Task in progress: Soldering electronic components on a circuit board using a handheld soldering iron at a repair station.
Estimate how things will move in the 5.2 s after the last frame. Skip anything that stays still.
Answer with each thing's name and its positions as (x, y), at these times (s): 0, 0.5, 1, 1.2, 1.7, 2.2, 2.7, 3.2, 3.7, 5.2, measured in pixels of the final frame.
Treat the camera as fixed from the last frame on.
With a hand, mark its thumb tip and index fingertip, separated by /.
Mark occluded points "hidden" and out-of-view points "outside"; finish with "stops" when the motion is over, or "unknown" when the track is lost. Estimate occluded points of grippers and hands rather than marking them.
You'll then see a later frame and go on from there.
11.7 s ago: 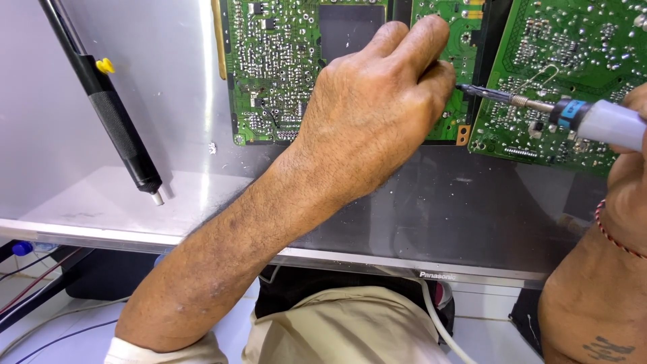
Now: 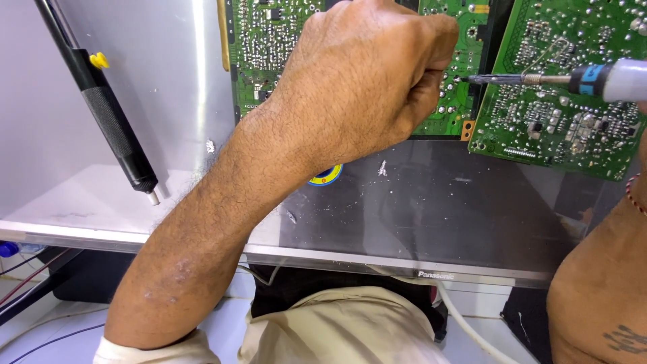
soldering iron with pale handle and blue band: hidden hidden (573, 82) (569, 82) (565, 83) (544, 82) (555, 87) (554, 90) (560, 85) hidden
left hand: (406, 75)/(411, 78) (404, 74)/(409, 81) (405, 77)/(415, 78) (404, 77)/(421, 80) (402, 72)/(420, 83) (408, 74)/(420, 83) (410, 75)/(420, 82) (407, 78)/(420, 82) (402, 82)/(419, 83) (422, 61)/(420, 66)

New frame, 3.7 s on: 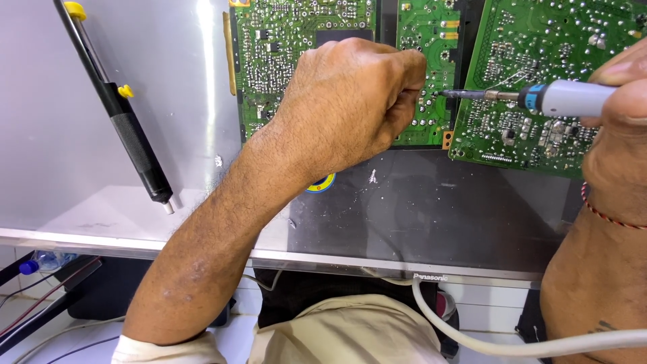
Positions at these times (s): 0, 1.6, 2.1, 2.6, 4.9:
soldering iron with pale handle and blue band: (533, 97) hidden (562, 89) (550, 82) hidden
left hand: (384, 99)/(397, 100) (398, 82)/(396, 85) (395, 81)/(393, 86) (393, 79)/(389, 82) (391, 86)/(388, 88)

